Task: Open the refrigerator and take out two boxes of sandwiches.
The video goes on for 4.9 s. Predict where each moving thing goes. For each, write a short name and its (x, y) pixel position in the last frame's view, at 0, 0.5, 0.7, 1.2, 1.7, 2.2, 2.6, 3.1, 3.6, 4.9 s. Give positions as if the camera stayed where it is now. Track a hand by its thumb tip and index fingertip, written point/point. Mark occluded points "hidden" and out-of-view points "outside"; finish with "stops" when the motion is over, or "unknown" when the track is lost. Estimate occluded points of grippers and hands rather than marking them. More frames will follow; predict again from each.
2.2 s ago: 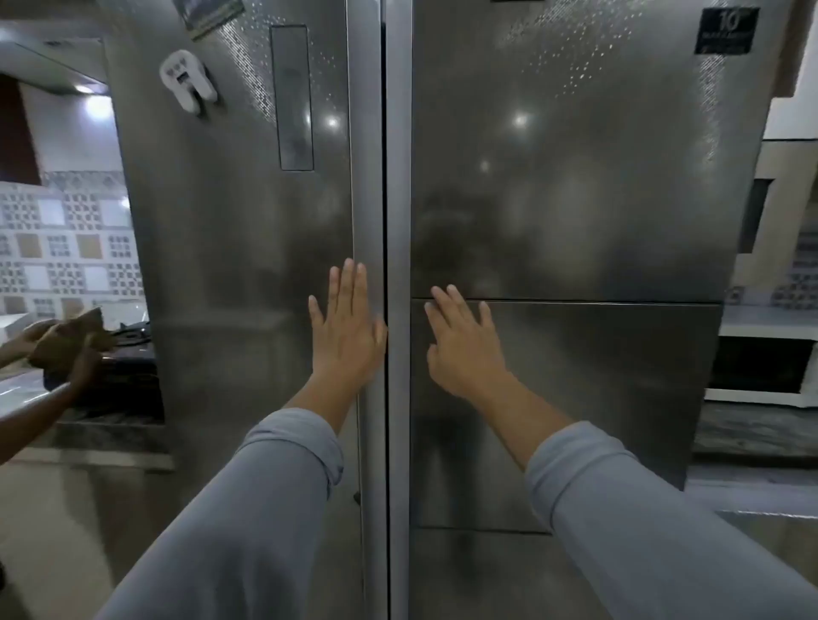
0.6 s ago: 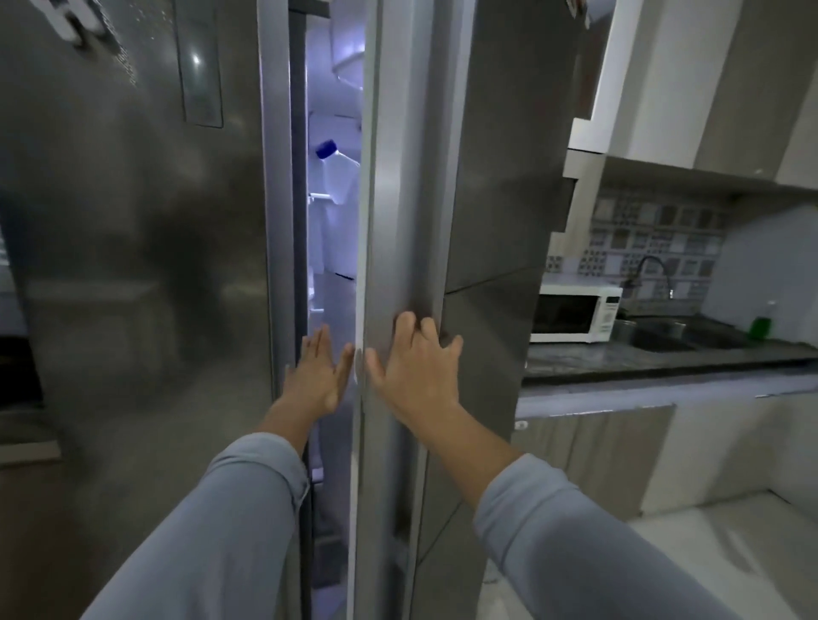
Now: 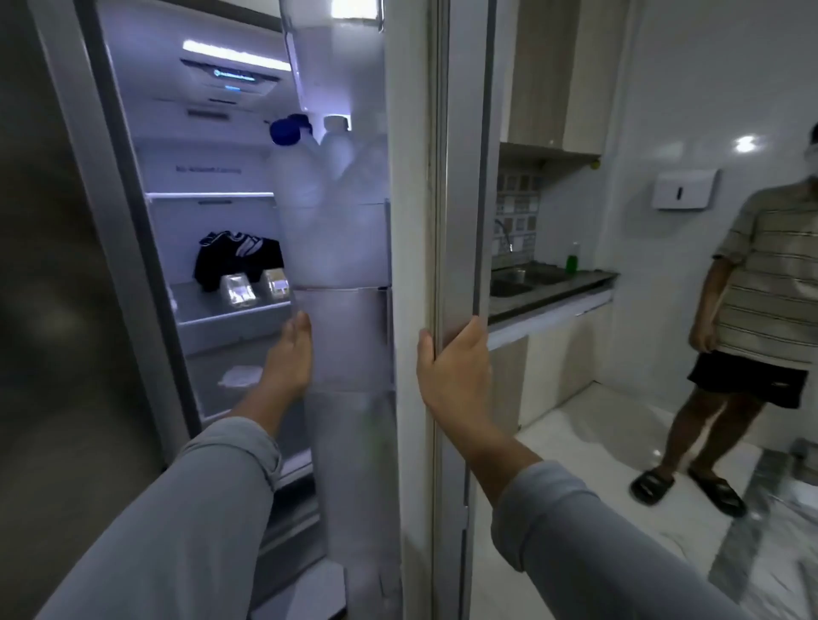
steel refrigerator door with bottle racks: (428, 300) (435, 314) (475, 316) stops
clear plastic sandwich box: (238, 290) (238, 290) (238, 290) (238, 290) (238, 290) (238, 290) (238, 290) (243, 295) (248, 291) (256, 373)
clear plastic sandwich box: (276, 284) (276, 284) (276, 284) (276, 284) (276, 284) (276, 284) (276, 284) (281, 289) (276, 289) (313, 356)
white bread sandwich: (276, 284) (276, 284) (276, 284) (276, 284) (276, 284) (276, 284) (276, 284) (281, 289) (276, 289) (313, 356)
left hand: (305, 314)/(298, 318) (388, 320)/(391, 332) (421, 331)/(414, 327) (496, 329)/(490, 327) (336, 326)/(325, 319) (221, 279)/(217, 295) (225, 268)/(216, 287) (240, 270)/(238, 288) (251, 267)/(251, 279) (256, 334)/(266, 359)
right hand: (421, 329)/(460, 321) (453, 359)/(486, 321) (484, 347)/(517, 316) (526, 325)/(557, 307) (389, 316)/(396, 295) (284, 270)/(288, 269) (280, 260)/(290, 271) (267, 260)/(284, 277) (258, 268)/(263, 281) (304, 324)/(302, 339)

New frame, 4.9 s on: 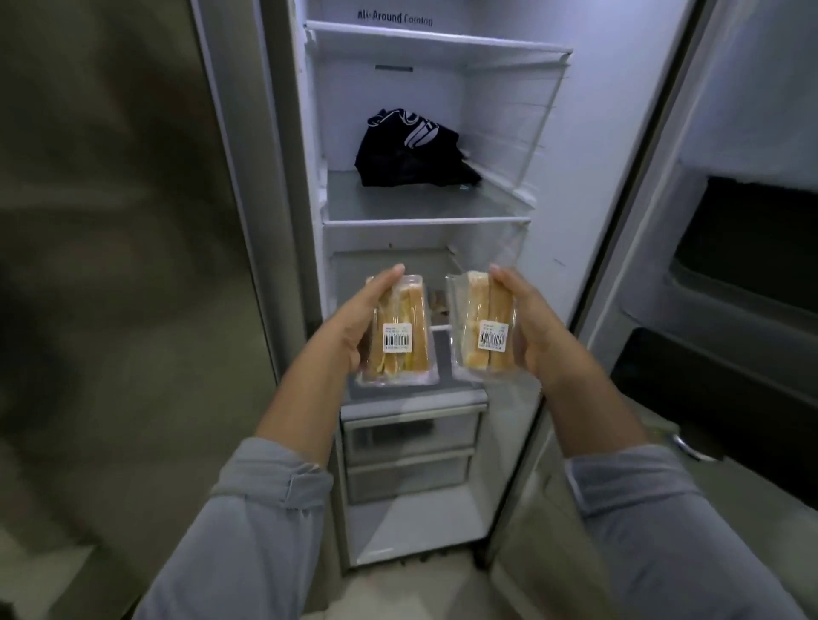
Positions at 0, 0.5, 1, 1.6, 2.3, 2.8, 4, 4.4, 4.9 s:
clear plastic sandwich box: (397, 331) (565, 492) outside hidden outside outside outside (798, 194) (704, 167)
clear plastic sandwich box: (486, 326) (774, 537) hidden hidden outside outside outside outside (745, 167)
white bread sandwich: (486, 326) (774, 537) hidden hidden outside outside outside outside (745, 167)
left hand: (411, 274)/(416, 315) (628, 409)/(610, 442) unknown
right hand: (487, 272)/(477, 296) (800, 427)/(739, 452) unknown

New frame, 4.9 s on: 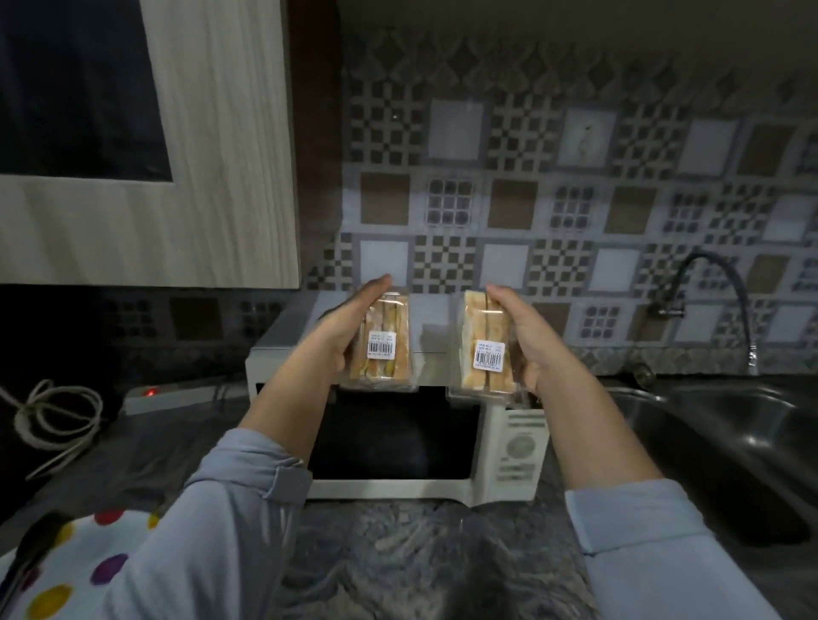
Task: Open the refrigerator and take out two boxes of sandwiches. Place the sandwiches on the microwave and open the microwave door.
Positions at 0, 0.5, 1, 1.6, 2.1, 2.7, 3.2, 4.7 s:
clear plastic sandwich box: (382, 341) (384, 316) (390, 316) stops
clear plastic sandwich box: (487, 348) (466, 322) (468, 319) stops
white bread sandwich: (487, 348) (466, 322) (468, 319) stops
left hand: (396, 279)/(393, 307) (395, 263)/(389, 298) (399, 266)/(382, 291) (392, 254)/(373, 274) (387, 285)/(360, 296) (186, 519)/(107, 523) unknown
right hand: (479, 287)/(469, 312) (451, 278)/(454, 300) (464, 278)/(462, 299) (490, 263)/(494, 274) (484, 284)/(480, 284) (386, 404)/(362, 385) unknown

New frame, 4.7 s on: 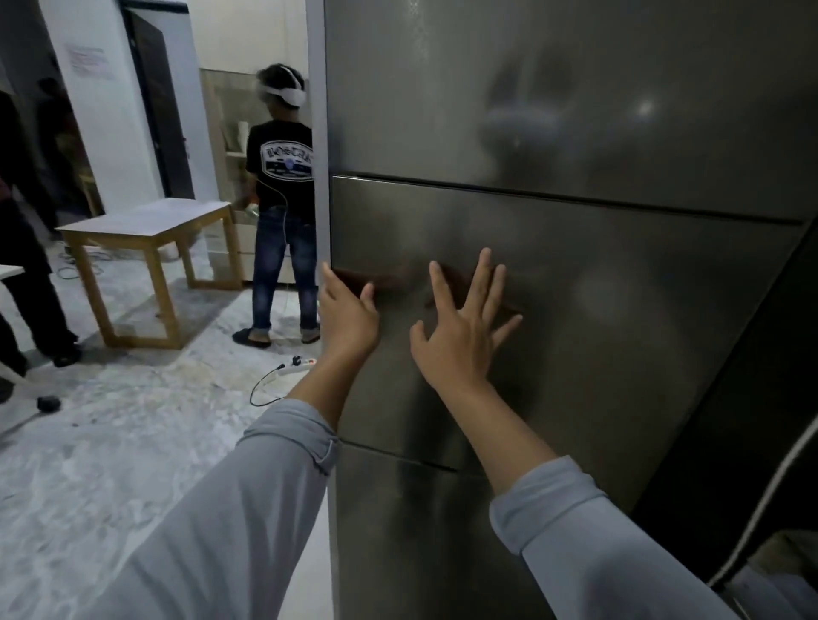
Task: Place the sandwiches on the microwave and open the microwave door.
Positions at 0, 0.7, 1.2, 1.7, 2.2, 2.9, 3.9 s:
steel refrigerator door with bottle racks: (537, 217) (587, 213) (629, 217) (695, 231) (743, 245) (743, 245) hidden
left hand: (367, 282)/(319, 262) (436, 244)/(407, 225) (508, 248)/(493, 230) (565, 258)/(557, 243) (566, 284)/(564, 270) (735, 482)/(784, 465) unknown
right hand: (418, 321)/(433, 256) (460, 281)/(474, 238) (507, 283)/(526, 249) (540, 286)/(563, 259) (548, 301)/(578, 274) (773, 530)/outside unknown

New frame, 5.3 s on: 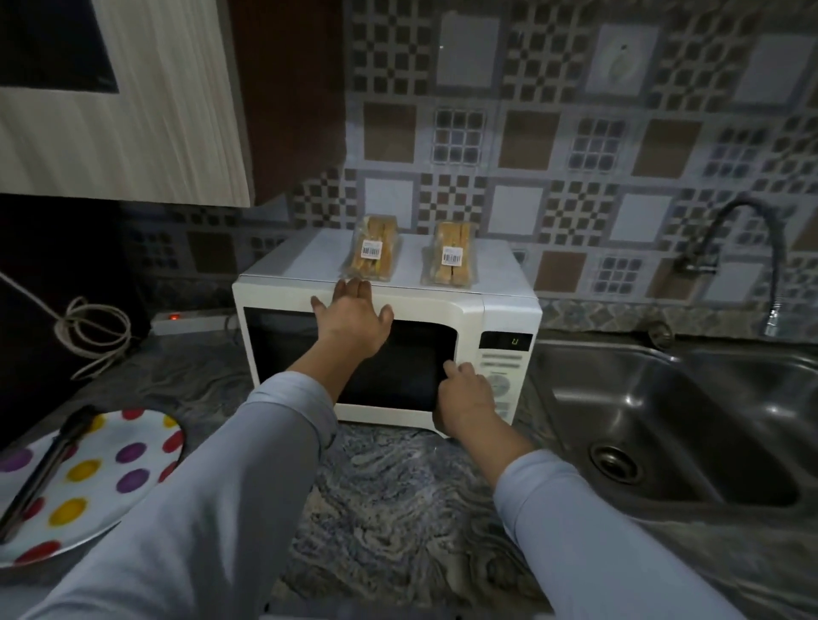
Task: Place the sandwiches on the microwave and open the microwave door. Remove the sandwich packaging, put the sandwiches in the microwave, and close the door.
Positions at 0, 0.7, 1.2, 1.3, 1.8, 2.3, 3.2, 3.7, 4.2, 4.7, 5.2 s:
clear plastic sandwich box: (373, 248) (373, 248) (373, 248) (373, 248) (373, 248) (373, 248) (373, 248) (381, 247) (348, 301) (331, 465) (305, 482)
clear plastic sandwich box: (451, 253) (451, 253) (451, 253) (451, 253) (451, 253) (451, 253) (451, 253) (453, 249) (442, 310) (415, 459) (411, 478)
white bread sandwich: (451, 253) (451, 253) (451, 253) (451, 253) (451, 253) (451, 253) (451, 253) (455, 247) (444, 307) (416, 455) (412, 476)
white microwave door with dark window: (355, 360) (352, 374) (265, 436) (231, 459) (139, 483) (155, 456) (165, 429) stops
left hand: (386, 304)/(362, 276) (378, 308)/(358, 285) (322, 338)/(313, 309) (293, 348)/(290, 317) (168, 369)/(192, 340) (193, 343)/(203, 322) (413, 266)/(350, 209) (400, 274)/(349, 221) (376, 328)/(313, 271) (359, 490)/(304, 432) (342, 505)/(273, 458)
right hand: (441, 401)/(443, 389) (425, 425)/(428, 387) (354, 424)/(378, 380) (302, 453)/(328, 406) (48, 545)/(94, 470) (119, 447)/(163, 390) (426, 243)/(491, 220) (423, 259)/(486, 224) (404, 321)/(486, 288) (379, 473)/(460, 435) (380, 496)/(453, 455)

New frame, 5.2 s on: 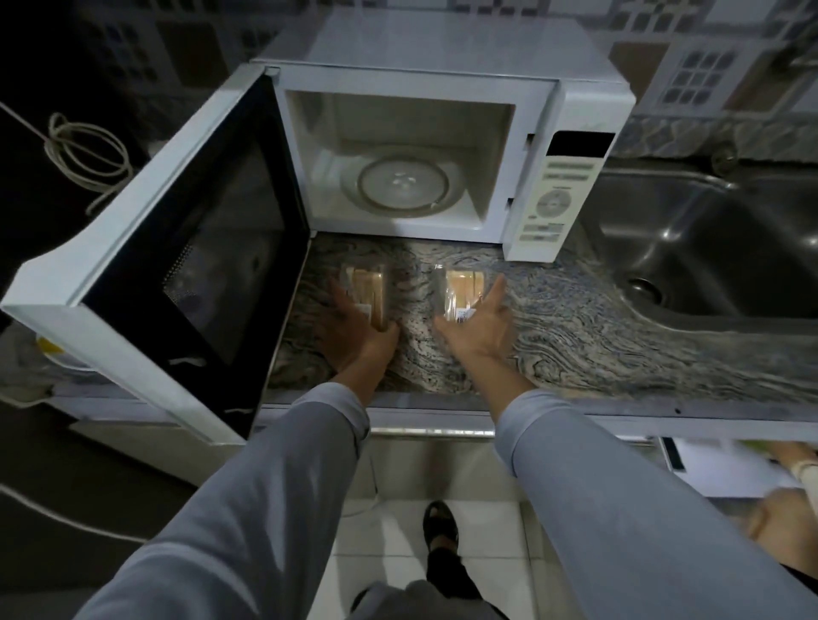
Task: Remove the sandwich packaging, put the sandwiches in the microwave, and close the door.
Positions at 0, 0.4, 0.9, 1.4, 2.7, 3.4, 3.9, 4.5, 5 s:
clear plastic sandwich box: (463, 297) (462, 305) (463, 308) (462, 304) (447, 249) (441, 296) (441, 304) stops
white bread sandwich: (463, 295) (462, 304) (463, 308) (460, 302) (440, 304) (489, 323) (531, 255) (453, 194) (430, 189)
left hand: (397, 321)/(324, 280) (432, 329)/(424, 300) (461, 362)/(442, 345) (466, 348)/(437, 340) (434, 228)/(438, 229) (420, 263)/(428, 255) (401, 202)/(404, 199) (388, 69)/(387, 32) (386, 72)/(384, 61)
right hand: (434, 312)/(506, 275) (444, 327)/(488, 303) (471, 348)/(466, 347) (476, 347)/(462, 335) (419, 278)/(440, 267) (473, 281)/(499, 273) (510, 203)/(545, 190) (438, 139)/(455, 154) (424, 144)/(426, 156)

